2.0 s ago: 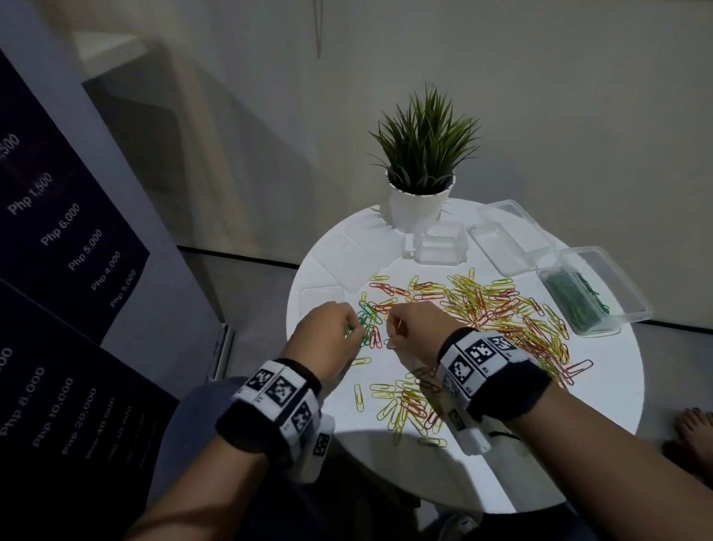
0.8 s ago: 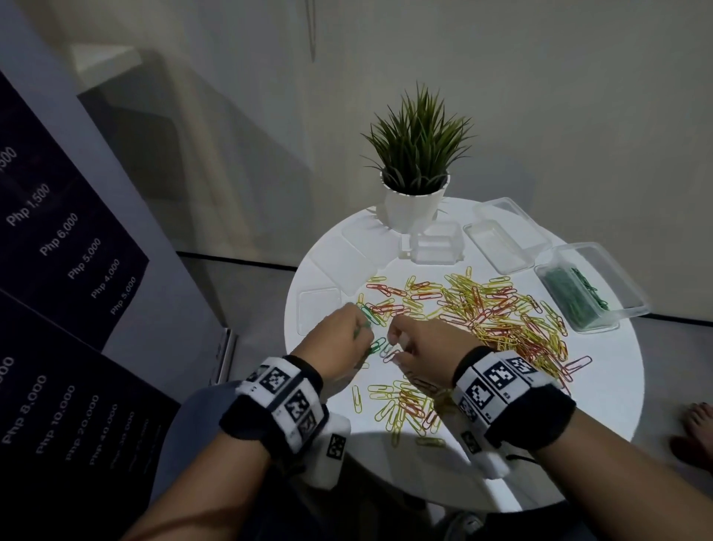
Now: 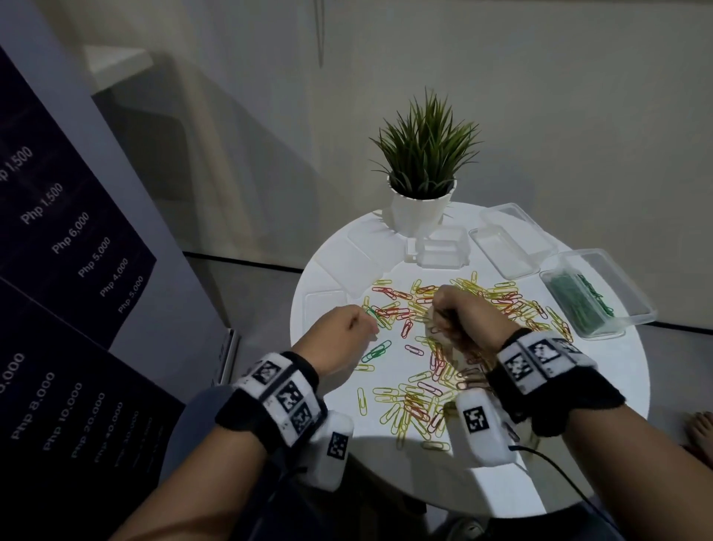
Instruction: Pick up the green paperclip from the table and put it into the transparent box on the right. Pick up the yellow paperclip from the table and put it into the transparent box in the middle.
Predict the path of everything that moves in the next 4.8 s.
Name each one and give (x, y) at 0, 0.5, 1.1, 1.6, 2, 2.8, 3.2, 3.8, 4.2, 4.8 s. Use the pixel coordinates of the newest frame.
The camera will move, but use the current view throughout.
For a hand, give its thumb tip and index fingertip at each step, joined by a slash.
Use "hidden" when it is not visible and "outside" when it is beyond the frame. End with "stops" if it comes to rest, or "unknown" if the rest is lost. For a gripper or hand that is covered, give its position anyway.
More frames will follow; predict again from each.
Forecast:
bunch of green paperclips: hidden hidden (349, 317) (367, 309) (381, 303) (438, 298) hidden hidden hidden hidden
green paperclip: (377, 317) (377, 317) (452, 293) (522, 271) (585, 251) hidden hidden hidden hidden hidden
left hand: (370, 318)/(374, 332) (371, 337)/(367, 342) (341, 300)/(350, 310) (367, 326)/(360, 328) (395, 317)/(385, 321) (454, 308)/(447, 309) unknown
right hand: (436, 299)/(441, 312) (404, 303)/(397, 318) (376, 313)/(376, 308) (392, 326)/(402, 332) (585, 258)/(589, 261) (613, 270)/(617, 247) (582, 305)/(626, 285) (596, 319)/(626, 297) (570, 346)/(565, 340) (535, 405)/(546, 412)

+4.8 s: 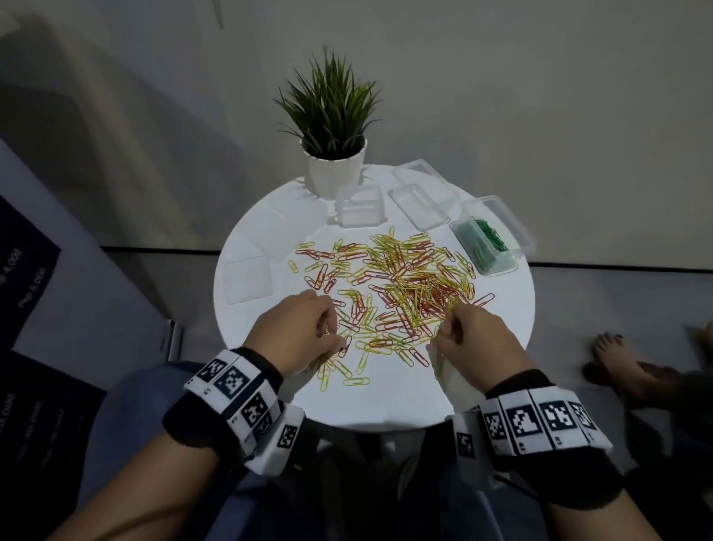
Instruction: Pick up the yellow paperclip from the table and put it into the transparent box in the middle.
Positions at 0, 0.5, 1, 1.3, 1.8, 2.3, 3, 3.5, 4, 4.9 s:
bunch of yellow paperclips: hidden hidden (360, 368) (337, 297) (314, 333) (314, 329) (312, 322) (291, 321) hidden hidden
left hand: (350, 343)/(333, 332) (359, 373)/(355, 373) (360, 358)/(368, 358) (333, 298)/(336, 293) (323, 328)/(300, 346) (329, 356)/(312, 351) (305, 310)/(311, 326) (284, 298)/(291, 314) (287, 360)/(294, 353) (279, 288)/(276, 305)
right hand: (439, 332)/(447, 336) (437, 355)/(445, 355) (444, 357)/(445, 348) (438, 319)/(430, 304) (356, 368)/(368, 361) (359, 363)/(367, 370) (344, 358)/(347, 346) (362, 337)/(363, 349) (318, 306)/(315, 304) (324, 301)/(327, 293)

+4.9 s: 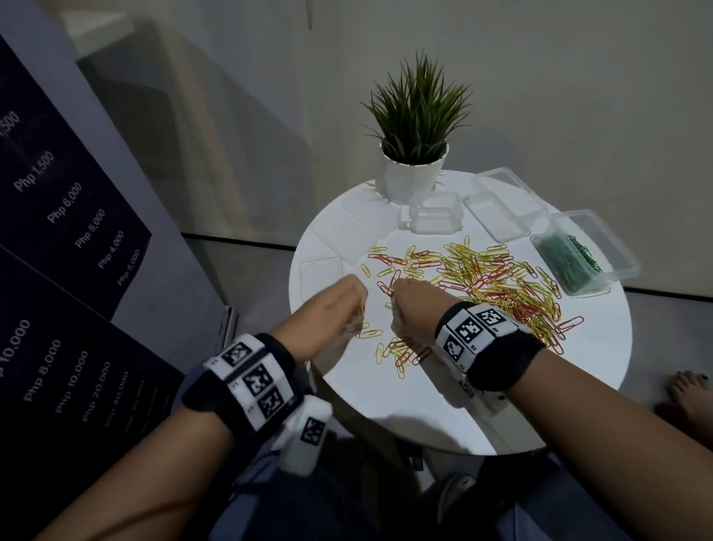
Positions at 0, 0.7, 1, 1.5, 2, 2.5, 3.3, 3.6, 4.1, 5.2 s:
small transparent hinged box: (504, 206) (504, 206) (504, 206) (504, 206) (504, 206) (504, 206) (504, 206) (504, 206) (504, 206) (523, 199)
bunch of yellow paperclips: hidden hidden (369, 329) (374, 325) (347, 316) hidden hidden hidden hidden hidden
bunch of yellow paperclips: hidden (441, 298) (439, 304) (436, 313) hidden hidden hidden hidden hidden hidden
left hand: (361, 292)/(358, 309) (371, 327)/(355, 317) (373, 325)/(362, 326) (372, 320)/(364, 320) (354, 302)/(356, 307) (388, 347)/(366, 347) (370, 295)/(385, 310) (390, 315)/(376, 319) (391, 330)/(381, 329) unknown
right hand: (395, 308)/(398, 299) (427, 268)/(424, 281) (413, 320)/(411, 326) (423, 300)/(433, 309) (404, 328)/(408, 335) (424, 306)/(431, 318) (405, 331)/(415, 332) (410, 331)/(415, 329) (448, 274)/(458, 290) (521, 218)/(518, 221)

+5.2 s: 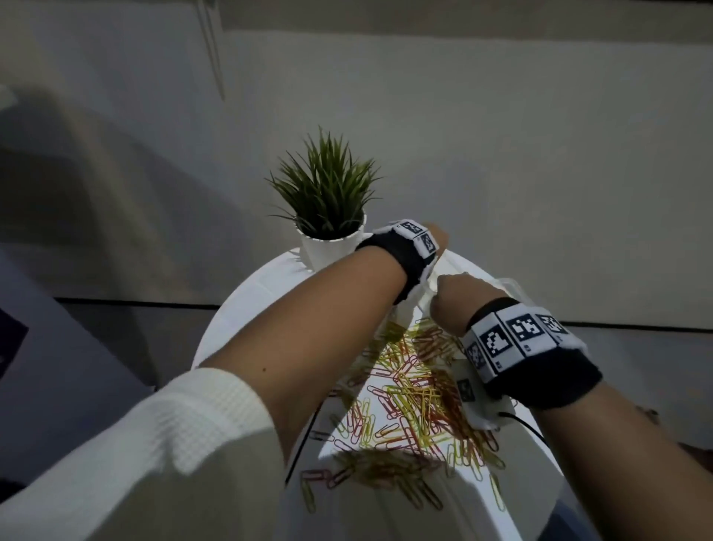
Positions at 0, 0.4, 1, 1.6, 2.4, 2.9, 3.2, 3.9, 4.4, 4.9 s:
bunch of yellow paperclips: hidden hidden hidden hidden hidden hidden hidden hidden (345, 376) (334, 439)
bunch of yellow paperclips: hidden hidden hidden hidden (461, 419) (459, 405) (458, 397) (450, 406) (445, 412) hidden
right hand: (441, 294)/(442, 293) (442, 289)/(443, 287) (421, 398)/(431, 384) (443, 394)/(446, 404) (445, 381)/(446, 397) (402, 405)/(409, 394) (450, 370)/(453, 378) (413, 377)/(423, 374) (431, 378)/(423, 397) (393, 453)/(382, 441)

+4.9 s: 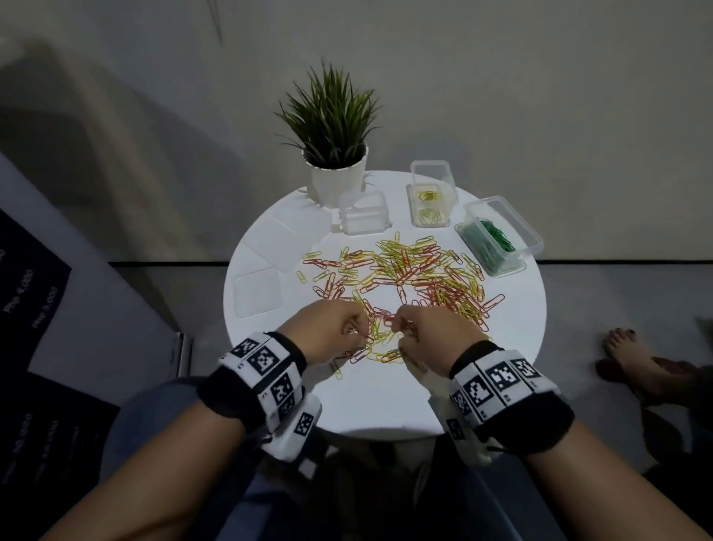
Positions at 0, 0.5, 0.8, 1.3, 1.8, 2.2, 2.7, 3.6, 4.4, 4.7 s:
bunch of yellow paperclips: (353, 327) (342, 323) (335, 320) (322, 315) (333, 367) (342, 336) (353, 295) hidden (353, 298) hidden
bunch of yellow paperclips: hidden hidden hidden (422, 310) hidden hidden hidden hidden (438, 296) (437, 294)
left hand: (365, 335)/(366, 335) (357, 338)/(359, 330) (357, 327)/(354, 328) (323, 295)/(329, 301) (338, 373)/(342, 360) (339, 361)/(332, 361) (351, 275)/(356, 292) (372, 325)/(370, 326) (361, 268)/(364, 287) (389, 320)/(383, 316)
right hand: (402, 335)/(392, 329) (415, 323)/(401, 326) (396, 322)/(388, 321) (408, 282)/(408, 291) (388, 350)/(386, 352) (384, 342)/(387, 336) (387, 333)/(392, 332) (397, 330)/(412, 333) (423, 268)/(429, 286) (409, 305)/(398, 320)

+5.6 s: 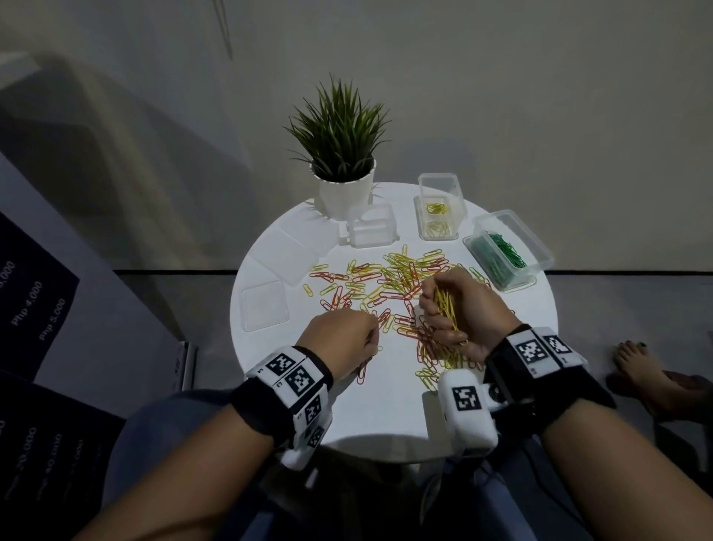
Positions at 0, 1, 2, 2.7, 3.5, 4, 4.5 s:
bunch of yellow paperclips: (446, 306) hidden hidden (400, 299) hidden hidden (439, 188)
left hand: (379, 339)/(375, 340) (353, 301)/(366, 306) (351, 333)/(359, 331) (357, 342)/(357, 339) (365, 291)/(367, 309) (368, 318)/(366, 312) (368, 276)/(362, 285)
right hand: (432, 280)/(429, 292) (407, 288)/(409, 303) (367, 317)/(377, 305) (383, 269)/(388, 288) (393, 334)/(407, 326) (396, 333)/(406, 328) (430, 178)/(444, 191)

